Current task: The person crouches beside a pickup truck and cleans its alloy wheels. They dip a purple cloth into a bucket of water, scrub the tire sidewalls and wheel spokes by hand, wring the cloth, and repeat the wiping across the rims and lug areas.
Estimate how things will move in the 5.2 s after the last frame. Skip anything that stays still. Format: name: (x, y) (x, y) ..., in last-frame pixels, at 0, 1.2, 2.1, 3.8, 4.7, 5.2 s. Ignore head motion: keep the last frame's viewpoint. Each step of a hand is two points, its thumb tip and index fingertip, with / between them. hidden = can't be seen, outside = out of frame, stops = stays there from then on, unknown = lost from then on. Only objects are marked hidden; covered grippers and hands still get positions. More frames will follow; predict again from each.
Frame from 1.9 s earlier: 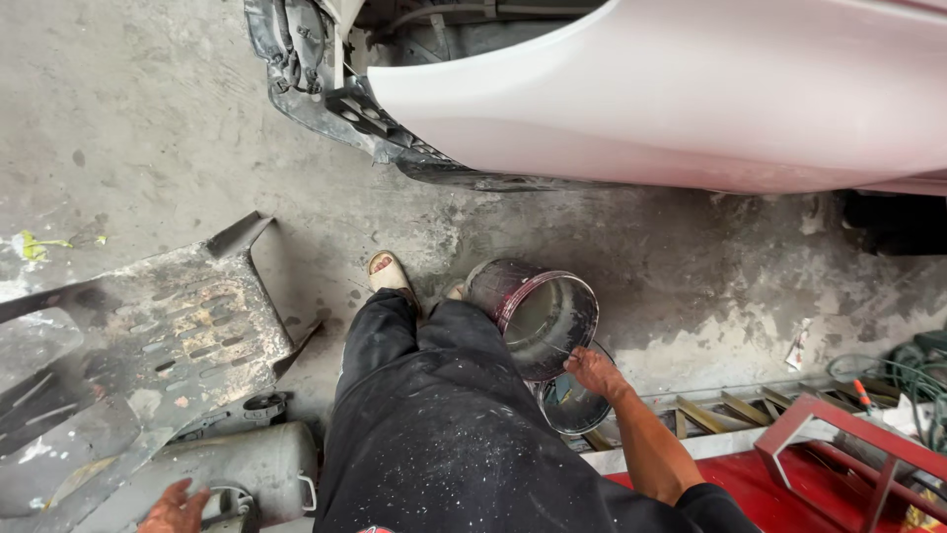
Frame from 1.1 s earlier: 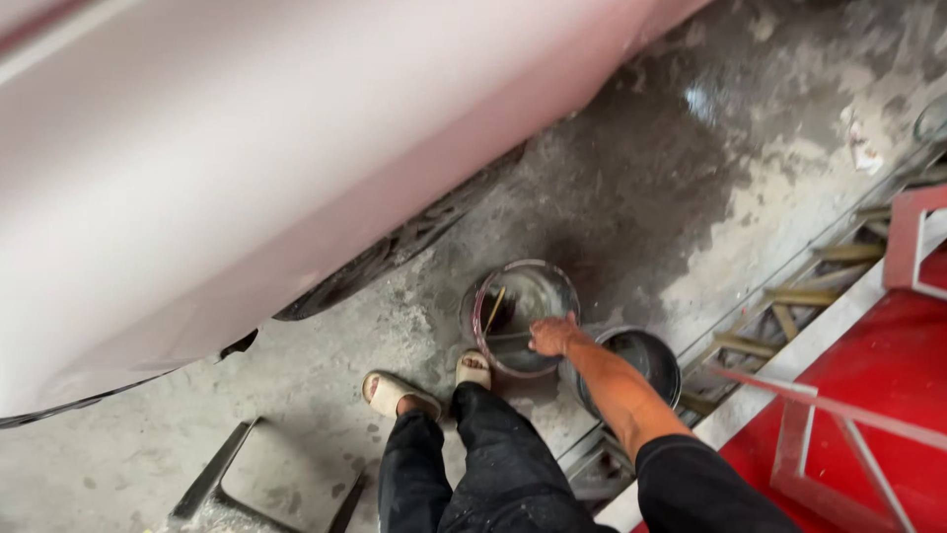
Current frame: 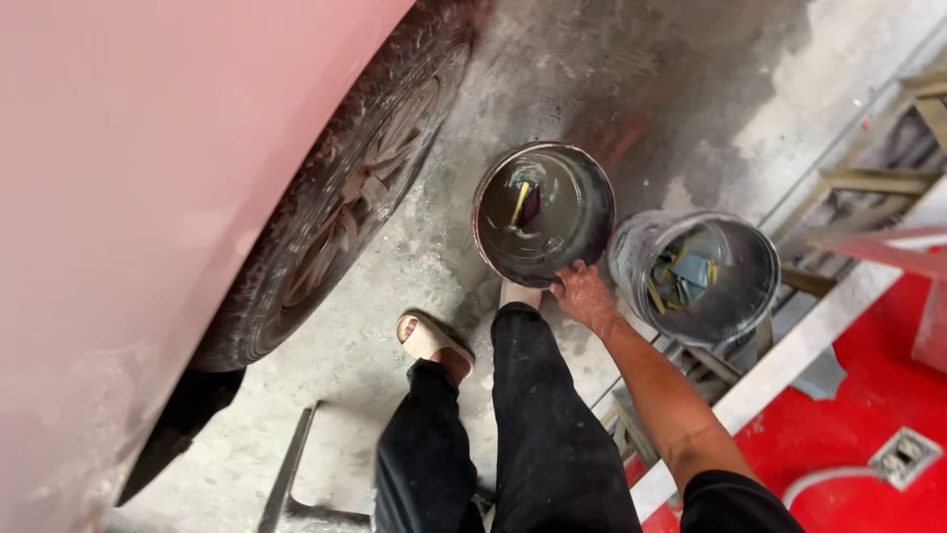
dark maroon bucket: (543, 215) (572, 174) (574, 161) stops
purple cloth: (530, 207) (530, 207) (558, 160) hidden outside outside
left hand: (451, 509)/(446, 497) (527, 209)/(509, 194) (477, 183)/(474, 166) (454, 163)/(456, 143) (456, 180)/(461, 170) (462, 177)/(468, 168)
right hand: (548, 283)/(552, 265) (636, 116)/(641, 107) (557, 163)/(555, 148) unknown

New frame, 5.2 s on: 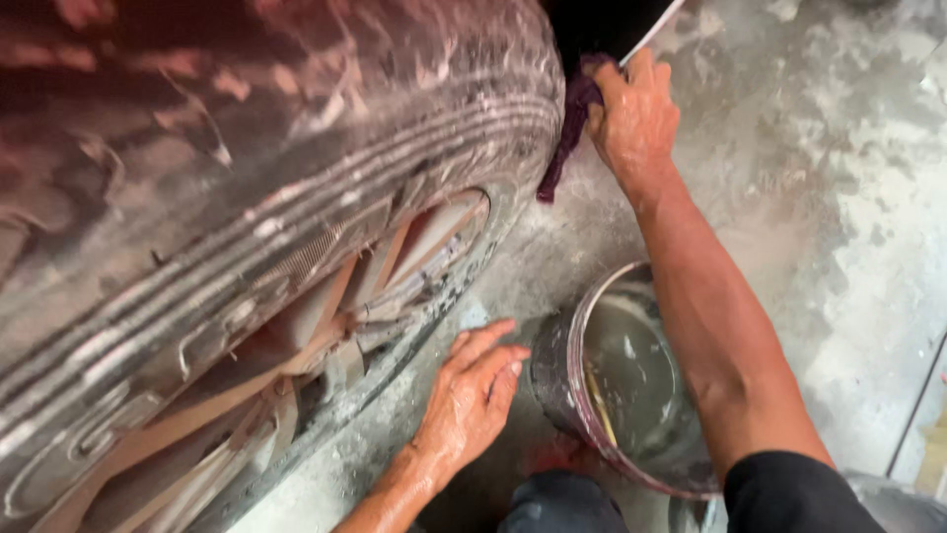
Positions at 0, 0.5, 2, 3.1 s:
purple cloth: (577, 116) (679, 121) (564, 418) (594, 420)
left hand: (510, 368)/(521, 355) (521, 377)/(530, 364) outside (325, 200)/(313, 181)
right hand: (602, 106)/(594, 64) (697, 99)/(711, 64) (578, 425)/(569, 401) (579, 369)/(588, 339)

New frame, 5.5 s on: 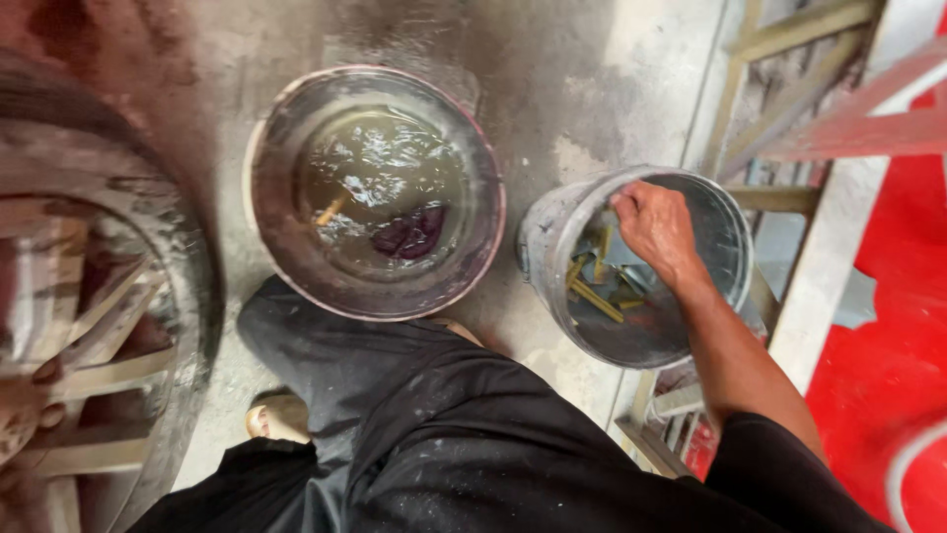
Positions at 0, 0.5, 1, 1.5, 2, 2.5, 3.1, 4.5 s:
purple cloth: (410, 232) (410, 232) (410, 220) (422, 220) hidden hidden hidden (407, 193)
right hand: (618, 200)/(621, 198) (396, 227)/(388, 208) (361, 224)/(349, 179) (378, 208)/(384, 201) (391, 215)/(399, 211) (375, 193)/(375, 169) (390, 232)/(395, 221) (384, 199)/(378, 189)

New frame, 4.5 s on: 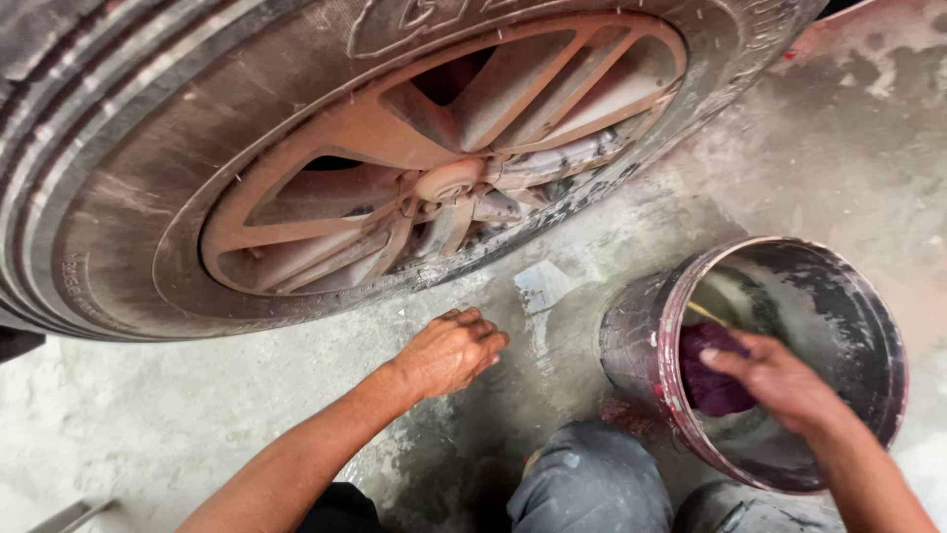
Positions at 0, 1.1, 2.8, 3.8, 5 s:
purple cloth: (716, 370) (749, 44) hidden (631, 113) (659, 127)
left hand: (492, 361)/(496, 346) (438, 382)/(442, 368) (435, 397)/(443, 388) (416, 393)/(420, 388) (408, 392)/(411, 383)
right hand: (710, 356)/(696, 343) outside unknown

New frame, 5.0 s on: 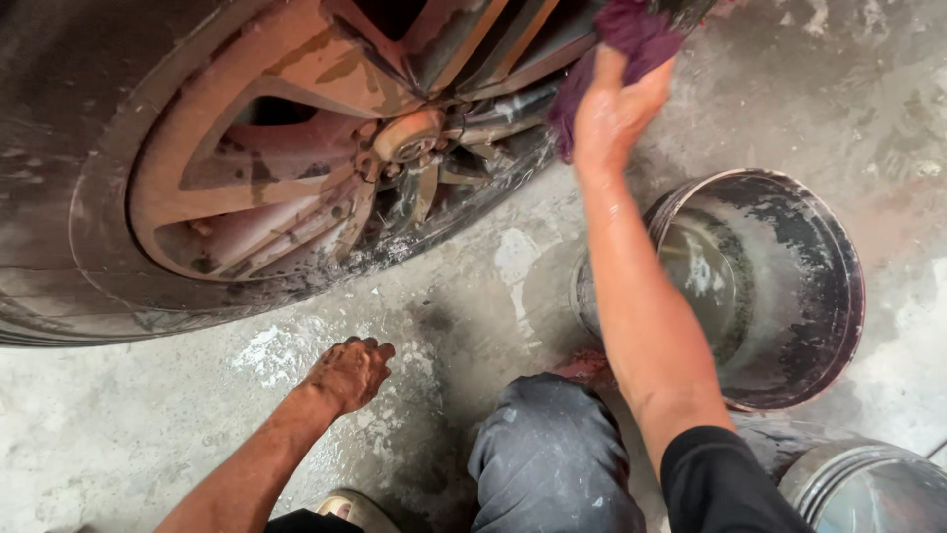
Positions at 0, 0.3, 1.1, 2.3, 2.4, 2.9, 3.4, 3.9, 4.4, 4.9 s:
purple cloth: (614, 59) (432, 156) (509, 107) (602, 41) (610, 85) (540, 82) (526, 105) (622, 94) (591, 112) (561, 117)
right hand: (600, 47)/(619, 27) (444, 128)/(449, 119) (519, 96)/(557, 47) (633, 32)/outside (627, 58)/(632, 41) (547, 35)/(547, 15) (550, 64)/(546, 40) (641, 68)/(655, 36) (619, 76)/(636, 57) (563, 88)/(578, 83)

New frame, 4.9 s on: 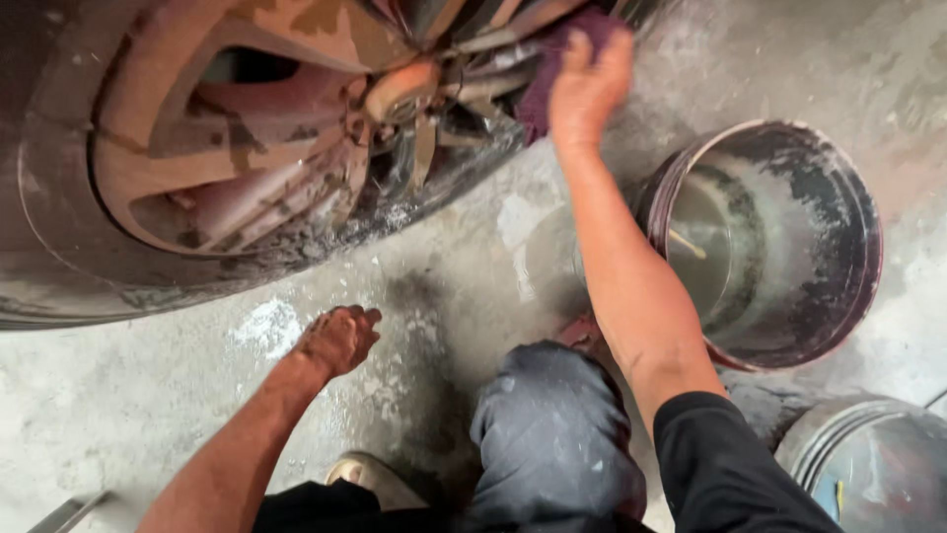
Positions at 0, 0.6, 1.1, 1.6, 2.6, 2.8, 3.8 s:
purple cloth: (562, 67) (520, 63) (513, 72) (553, 94) (589, 86) (597, 85) outside
left hand: (375, 333)/(378, 319) (359, 338)/(358, 324) (352, 332)/(353, 319) (341, 329)/(341, 314) (352, 321)/(351, 307) (352, 314)/(352, 300) (388, 315)/(390, 305)
right hand: (565, 33)/(581, 26) (517, 83)/(518, 66) (510, 83)/(509, 70) (574, 51)/(593, 41) unknown

